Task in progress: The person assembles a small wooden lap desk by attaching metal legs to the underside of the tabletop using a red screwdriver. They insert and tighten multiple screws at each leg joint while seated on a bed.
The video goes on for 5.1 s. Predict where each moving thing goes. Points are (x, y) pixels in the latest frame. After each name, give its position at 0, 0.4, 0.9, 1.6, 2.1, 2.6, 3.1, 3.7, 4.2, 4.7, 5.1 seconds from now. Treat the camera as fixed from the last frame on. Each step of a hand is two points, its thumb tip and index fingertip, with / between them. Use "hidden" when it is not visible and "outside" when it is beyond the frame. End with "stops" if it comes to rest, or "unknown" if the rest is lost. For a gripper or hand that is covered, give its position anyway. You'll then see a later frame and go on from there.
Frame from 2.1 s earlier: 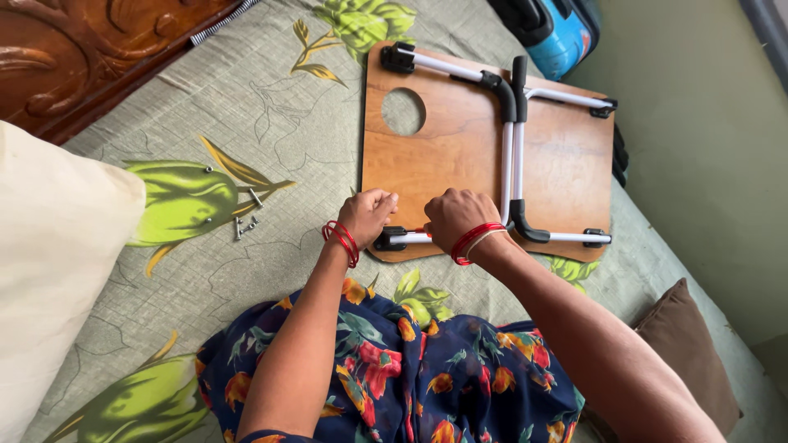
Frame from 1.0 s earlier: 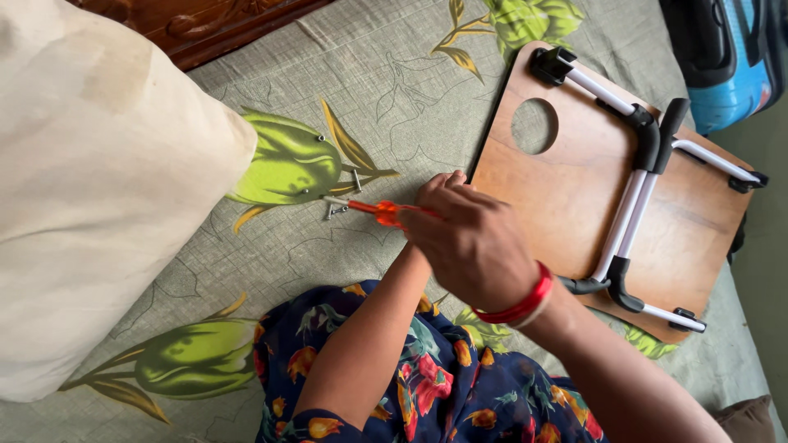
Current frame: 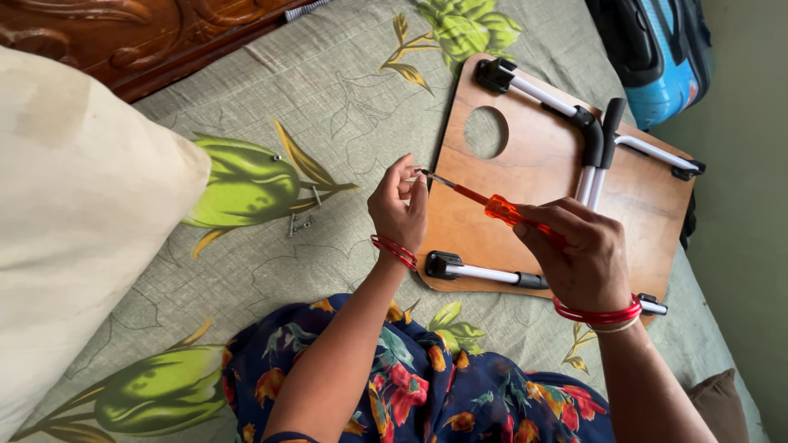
wooden lap desk with folding legs: (557, 187) (557, 187) (557, 187) (557, 187) (557, 187) (557, 187) (568, 201) (587, 206) (594, 217) stops
red screwdriver: (500, 208) (501, 219) (490, 219) (498, 218) (498, 217) (475, 240) (555, 258) (555, 265) (463, 282) (387, 253) (453, 287)
small dark screw: (421, 171) (423, 184) (413, 186) (418, 186) (420, 184) (417, 185) (566, 190) (556, 195) (398, 226) (326, 233) (254, 241)
long silver bolt: (315, 194) (315, 194) (315, 194) (315, 194) (315, 194) (315, 194) (315, 194) (315, 194) (315, 194) (315, 194) (381, 223)
left hand: (418, 176)/(410, 158) (401, 174)/(415, 175) (408, 175)/(422, 178) (409, 177)/(423, 181) (414, 177)/(428, 183) (410, 174)/(426, 179) (426, 173)/(413, 164) (443, 156)/(430, 144) (385, 197)/(392, 204) (250, 193)/(252, 185) (362, 202)/(381, 233)
right hand: (518, 225)/(518, 209) (517, 234)/(516, 222) (506, 236)/(505, 223) (513, 234)/(512, 223) (516, 232)/(517, 220) (476, 267)/(489, 240) (548, 271)/(550, 261) (546, 280)/(558, 267) (466, 306)/(476, 278) (394, 272)/(398, 247) (458, 311)/(467, 282)

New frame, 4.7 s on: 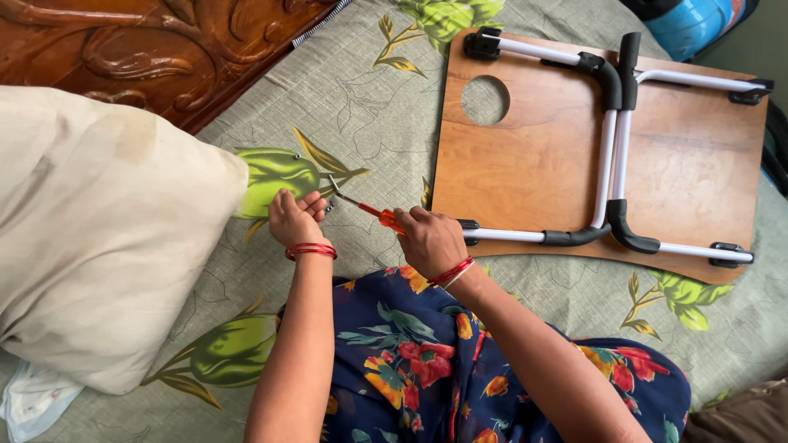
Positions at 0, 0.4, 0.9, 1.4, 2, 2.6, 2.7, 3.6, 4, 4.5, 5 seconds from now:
wooden lap desk with folding legs: (597, 154) (597, 154) (597, 154) (601, 163) (620, 173) outside outside outside outside outside outside
red screwdriver: (387, 218) (441, 234) (576, 238) (548, 226) (586, 212) (691, 366) (689, 379) outside outside outside hidden
small dark screw: (327, 205) (272, 213) stops
long silver bolt: (334, 185) (377, 194) (395, 203) (407, 195) (422, 184) (369, 298) (367, 303) (381, 303) (400, 323) (405, 331) (403, 310)
left hand: (281, 190)/(286, 187) (366, 182)/(389, 208) (406, 209)/(414, 214) (421, 201)/(429, 206) (441, 195)/(447, 207) (405, 408)/(440, 380) (402, 412)/(440, 380) (397, 403)/(433, 375) (412, 418)/(443, 394) (414, 422)/(442, 399) (415, 398)/(448, 379)
right hand: (397, 234)/(395, 210) (451, 256)/(453, 228) (568, 258)/(590, 229) (552, 256)/(551, 228) (595, 246)/(583, 230) outside/(671, 377) outside/(668, 384) outside outside outside unknown

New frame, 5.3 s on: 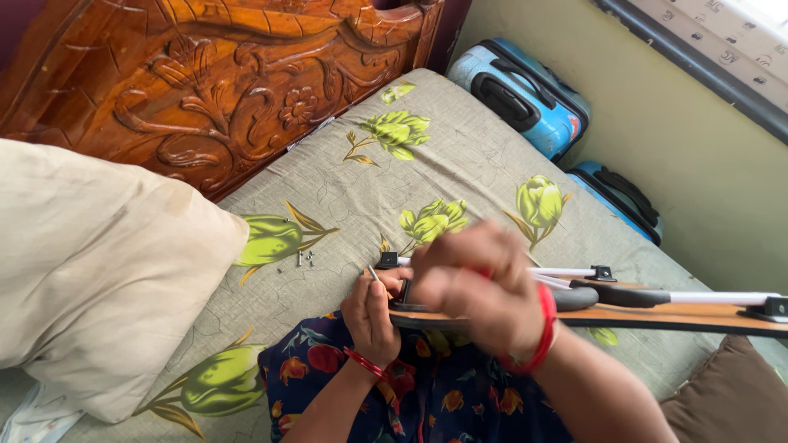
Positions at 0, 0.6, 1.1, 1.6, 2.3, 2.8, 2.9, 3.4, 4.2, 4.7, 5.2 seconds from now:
wooden lap desk with folding legs: (573, 305) (595, 290) (578, 302) (550, 304) (521, 289) (514, 281) (514, 280) (517, 279) (493, 307) (476, 310) (483, 285)
red screwdriver: (474, 271) (434, 309) (459, 243) (466, 238) (454, 259) (425, 259) (427, 260) (428, 252) (412, 318) (404, 337) (418, 252)
long silver bolt: (373, 273) (379, 240) (382, 274) (395, 278) (416, 284) hidden hidden hidden hidden hidden hidden
left hand: (379, 280)/(399, 283) (385, 250)/(400, 259) (384, 283)/(404, 282) (384, 284)/(403, 276) (373, 280)/(384, 258) (369, 269)/(375, 243) (371, 268)/(377, 243) (371, 268)/(379, 241) (300, 311)/(341, 287) (326, 316)/(338, 314) (308, 253)/(307, 247)
right hand: (422, 296)/(438, 307) (380, 423)/(402, 403) (421, 251)/(409, 236) (399, 299)/(380, 280) (427, 291)/(432, 287) (402, 287)/(411, 278) (401, 288)/(410, 278) (401, 278)/(405, 260) (376, 332)/(380, 314) (358, 373)/(357, 349) (391, 262)/(392, 244)

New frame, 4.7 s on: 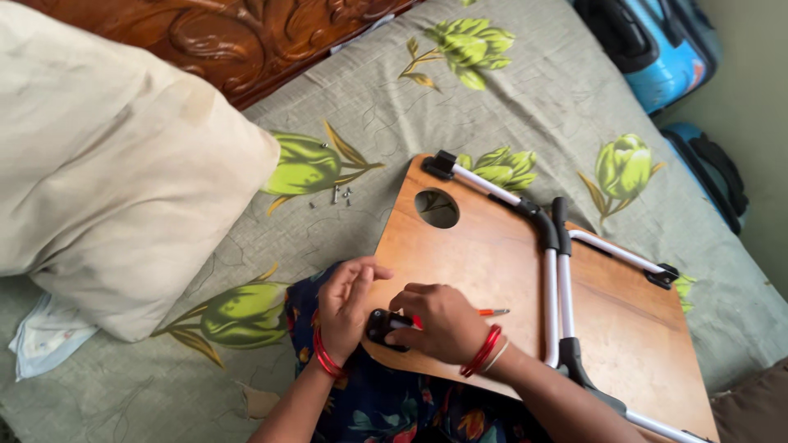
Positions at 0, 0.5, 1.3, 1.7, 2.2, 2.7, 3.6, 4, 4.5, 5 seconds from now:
wooden lap desk with folding legs: (532, 302) (548, 275) (548, 275) (554, 315) (637, 346) (703, 307) (689, 282) (663, 289) (662, 248) (661, 246)
red screwdriver: (449, 317) (489, 223) (562, 256) (544, 349) (743, 390) outside (686, 149) (669, 162) (694, 129) (744, 191)
long silver bolt: hidden hidden hidden hidden (501, 382) (536, 329) (509, 312) (526, 341) (506, 268) (535, 270)
small silver nut: hidden hidden (357, 191) (401, 228) (490, 303) hidden hidden (494, 291) (460, 265) hidden
left hand: (365, 271)/(377, 268) (350, 180)/(350, 172) (359, 191)/(354, 190) (400, 265)/(395, 263) (486, 313)/(483, 308) (486, 289)/(498, 298) (459, 277)/(469, 282) (482, 285)/(493, 295) (451, 260)/(463, 270) (499, 259)/(507, 269)
right hand: (390, 342)/(394, 315) (454, 226)/(459, 203) (475, 293)/(489, 274) (464, 410)/(442, 343) outside/(576, 369) (654, 356)/(647, 327) (709, 86)/(658, 111) (664, 176)/(645, 139) (731, 113)/(725, 106) outside

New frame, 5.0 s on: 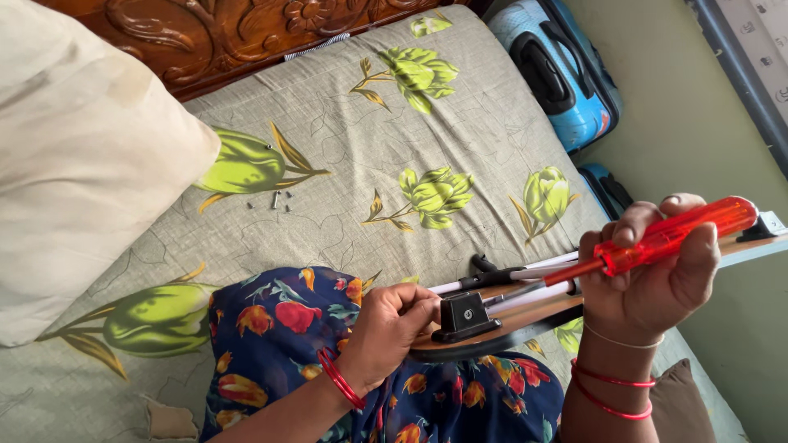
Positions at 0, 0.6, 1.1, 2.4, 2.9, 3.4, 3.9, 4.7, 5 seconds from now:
wooden lap desk with folding legs: (573, 290) (563, 279) (562, 281) (583, 304) (607, 310) (608, 317) (608, 318) (614, 322) (628, 328)
red screwdriver: (634, 252) (616, 252) (613, 259) (601, 269) (654, 299) (638, 318) (631, 311) (632, 349) (618, 319)
long silver bolt: (468, 314) (462, 312) (464, 316) (466, 331) (461, 335) (462, 339) (460, 338) (490, 376) (486, 365)
left hand: (435, 302)/(442, 312) (434, 297)/(445, 308) (442, 304)/(450, 312) (468, 376)/(459, 329) (465, 377)/(453, 341) (467, 382)/(454, 342) (465, 381)/(453, 343) (459, 370)/(452, 334) (461, 375)/(455, 336)
right hand: (715, 236)/(668, 218) (688, 239)/(644, 226) (681, 250)/(642, 233) (635, 287)/(630, 226) (694, 321)/(673, 270) (648, 346)/(645, 278) (644, 333)/(638, 269) (617, 383)/(617, 304) (552, 307)/(587, 264)

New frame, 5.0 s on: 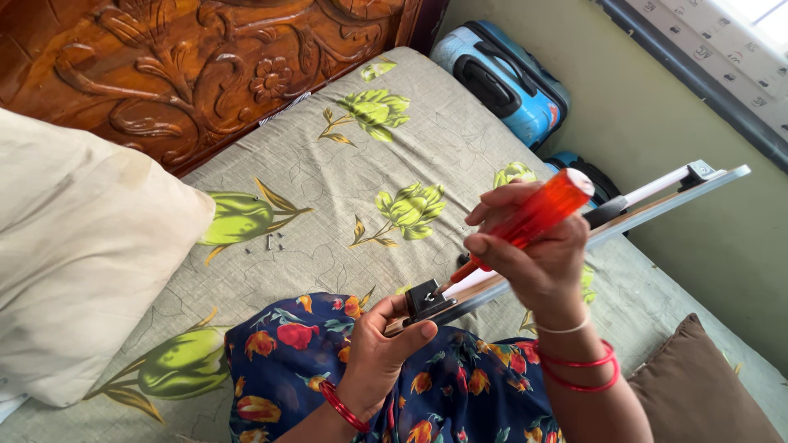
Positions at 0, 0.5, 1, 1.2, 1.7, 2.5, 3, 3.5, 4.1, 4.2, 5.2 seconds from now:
wooden lap desk with folding legs: (564, 250) (561, 249) (557, 247) (559, 246) (557, 247) (556, 239) (552, 232) (554, 227) (547, 228) (550, 228) (557, 252)
red screwdriver: (517, 229) (519, 257) (524, 268) (526, 264) (517, 264) (517, 264) (515, 261) (520, 258) (511, 265) (511, 264) (513, 272)
long silver bolt: (428, 297) (426, 293) (425, 295) (426, 293) (425, 293) (429, 290) (430, 278) (432, 275) (429, 273) (427, 273) (435, 302)
left hand: (432, 326)/(429, 301) (430, 320)/(427, 296) (429, 321)/(427, 293) (429, 318)/(427, 292) (426, 316)/(425, 290) (425, 314)/(402, 271) (422, 300)/(402, 263) (421, 299)/(401, 263) (416, 297)/(392, 257) (417, 297)/(395, 258) (420, 302)/(423, 286)
right hand: (465, 235)/(484, 195) (511, 290)/(516, 234) (534, 295)/(511, 235) (491, 304)/(502, 251) (508, 303)/(495, 244) (539, 289)/(552, 229) (549, 281)/(530, 243) (562, 283)/(549, 255) (558, 293)/(543, 255) (541, 293)/(539, 244) (555, 276)/(541, 240)

